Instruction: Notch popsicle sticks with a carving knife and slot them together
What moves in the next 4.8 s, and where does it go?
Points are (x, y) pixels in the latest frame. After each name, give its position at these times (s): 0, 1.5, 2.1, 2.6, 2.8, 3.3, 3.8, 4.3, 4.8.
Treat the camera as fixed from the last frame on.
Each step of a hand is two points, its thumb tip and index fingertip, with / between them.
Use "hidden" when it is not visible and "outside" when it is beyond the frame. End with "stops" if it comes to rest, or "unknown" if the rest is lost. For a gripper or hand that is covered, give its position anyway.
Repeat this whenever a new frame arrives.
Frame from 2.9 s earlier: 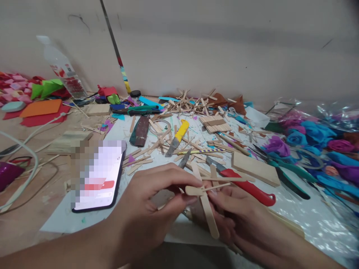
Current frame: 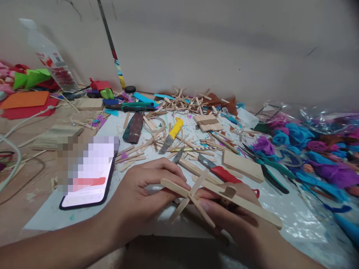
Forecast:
three-stick wooden star: (190, 195) (194, 196) (192, 190) (192, 190) (194, 195) (192, 198) (193, 199) (194, 194) (176, 168)
two-stick wooden cross: hidden (223, 186) (222, 182) (224, 182) (228, 186) (232, 190) (232, 189) (227, 183) (212, 177)
left hand: (191, 189)/(204, 199) (190, 189)/(204, 206) (192, 190)/(203, 201) (191, 190)/(204, 201) (192, 190)/(205, 201) (194, 198)/(207, 197) (195, 199)/(207, 199) (196, 197)/(207, 202) (182, 172)/(184, 177)

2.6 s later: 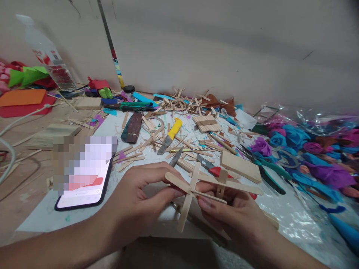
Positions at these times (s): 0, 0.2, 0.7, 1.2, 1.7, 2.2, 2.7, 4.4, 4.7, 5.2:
three-stick wooden star: (191, 191) (192, 195) (191, 199) (192, 199) (193, 195) (175, 168) (170, 162) (176, 170) stops
two-stick wooden cross: (223, 182) (226, 187) (231, 190) (230, 190) (226, 184) (211, 177) (214, 171) (226, 179) (216, 184) (211, 184)
left hand: (190, 190)/(202, 201) (190, 190)/(203, 202) (192, 198)/(205, 198) (193, 199)/(206, 199) (195, 198)/(205, 202) (180, 172)/(183, 178) (177, 167)/(178, 176) (181, 172)/(183, 178) (182, 172)/(183, 177) (182, 174)/(184, 180)
right hand: (207, 203)/(197, 198) (206, 203)/(198, 207) (205, 209)/(195, 200) (205, 211)/(193, 204) (207, 201)/(201, 203) (218, 207)/(195, 196) (206, 178)/(203, 170) (225, 187)/(205, 173) (212, 187)/(206, 197) (213, 194)/(203, 194)

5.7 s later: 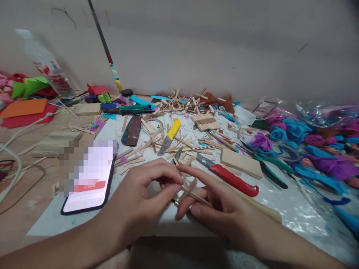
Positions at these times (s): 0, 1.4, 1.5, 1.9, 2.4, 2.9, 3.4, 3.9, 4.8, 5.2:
three-stick wooden star: (183, 168) (183, 168) (183, 168) (183, 168) (183, 168) (183, 168) (181, 168) (185, 182) (187, 186) (187, 189)
two-stick wooden cross: (188, 191) (191, 195) (191, 195) (188, 193) (186, 192) (207, 158) (211, 163) (206, 177) (195, 180) (195, 181)
left hand: (189, 187)/(195, 197) (206, 213)/(203, 188) (205, 214)/(203, 192) (202, 213)/(204, 192) (200, 206)/(206, 195) (178, 169)/(181, 163) (179, 172)/(183, 178) (191, 186)/(198, 185) (193, 192)/(200, 189) (193, 192)/(198, 194)
right hand: (197, 204)/(187, 172) (199, 201)/(204, 224) (199, 206)/(204, 225) (193, 198)/(195, 217) (195, 199)/(205, 222) (216, 166)/(216, 180) (218, 172)/(211, 182) (214, 185)/(210, 198) (196, 199)/(192, 206) (196, 201)/(196, 212)

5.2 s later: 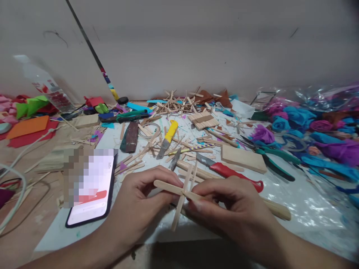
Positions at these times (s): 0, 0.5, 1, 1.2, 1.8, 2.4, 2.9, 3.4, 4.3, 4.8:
three-stick wooden star: (183, 193) (184, 194) (182, 184) (163, 161) (158, 180) (176, 160) stops
two-stick wooden cross: (192, 184) (193, 183) (194, 180) (195, 172) (194, 175) (202, 182) (205, 188) (211, 197) (193, 204) (191, 207)
single notched popsicle stick: (164, 202) (164, 202) (164, 202) (164, 202) (164, 202) (164, 202) (173, 198) (170, 192) (174, 191) (175, 200)
left hand: (191, 195)/(194, 197) (191, 196)/(194, 201) (187, 188)/(191, 190) (171, 165)/(171, 165) (159, 170)/(166, 168) (171, 200)/(164, 210) (175, 208)/(177, 210) (172, 194)/(177, 206) (190, 193)/(199, 195) (192, 200)/(202, 201)
right hand: (194, 204)/(197, 216) (194, 203)/(196, 217) (198, 194)/(193, 195) (217, 170)/(212, 172) (210, 180)/(203, 179) (220, 184)/(210, 177) (223, 188)/(211, 178) (227, 193)/(215, 191) (205, 209)/(199, 168) (203, 214)/(194, 179)

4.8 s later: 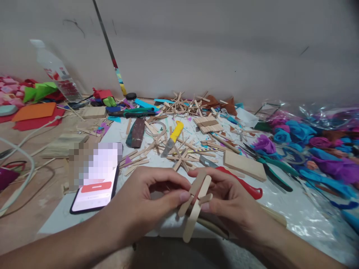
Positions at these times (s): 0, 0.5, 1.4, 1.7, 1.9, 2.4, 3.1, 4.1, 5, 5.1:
two-stick wooden cross: (198, 204) (208, 197) (215, 204) (212, 208) (211, 210) (208, 211) (212, 194) (198, 207) (212, 170) (217, 164)
single notched popsicle stick: (191, 194) (190, 188) (195, 197) (196, 199) (198, 201) (195, 198) (197, 183) (192, 205) (160, 150) (154, 145)
left hand: (199, 198)/(209, 200) (186, 186)/(195, 197) (178, 191)/(197, 198) (181, 192)/(199, 201) (180, 195)/(199, 204) (186, 186)/(198, 204) (199, 191)/(199, 194) (208, 209)/(207, 208) (171, 157)/(168, 157) (165, 151)/(163, 153)
right hand: (210, 212)/(203, 178) (219, 200)/(215, 186) (221, 199)/(235, 199) (216, 203)/(236, 216) (215, 207)/(235, 221) (210, 217)/(228, 220) (219, 216)/(216, 191) (201, 226)/(204, 198) (218, 182)/(223, 174) (221, 174)/(227, 168)

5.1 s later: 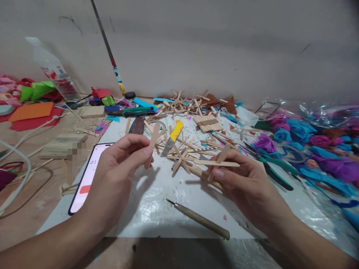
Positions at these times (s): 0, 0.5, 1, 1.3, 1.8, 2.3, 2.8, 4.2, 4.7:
two-stick wooden cross: (217, 164) (216, 163) (213, 163) (215, 162) (210, 167) (211, 172) (201, 192) (205, 168) (204, 171)
single notched popsicle stick: (153, 145) (156, 153) (170, 168) (170, 161) (168, 158) (159, 168) (175, 193) (152, 182) (154, 183)
left hand: (165, 151)/(162, 153) (176, 166)/(171, 163) (185, 173)/(183, 179) (189, 168)/(186, 176) (188, 171)/(189, 175) (189, 173)/(183, 172) (208, 204)/(201, 211) (208, 192)/(196, 209) (206, 190)/(197, 208)
right hand: (222, 174)/(228, 168) (221, 171)/(227, 166) (218, 172)/(226, 168) (220, 171)/(227, 167) (216, 175)/(223, 172) (217, 179)/(222, 177) (213, 193)/(212, 195) (215, 176)/(212, 180) (215, 181)/(210, 177)

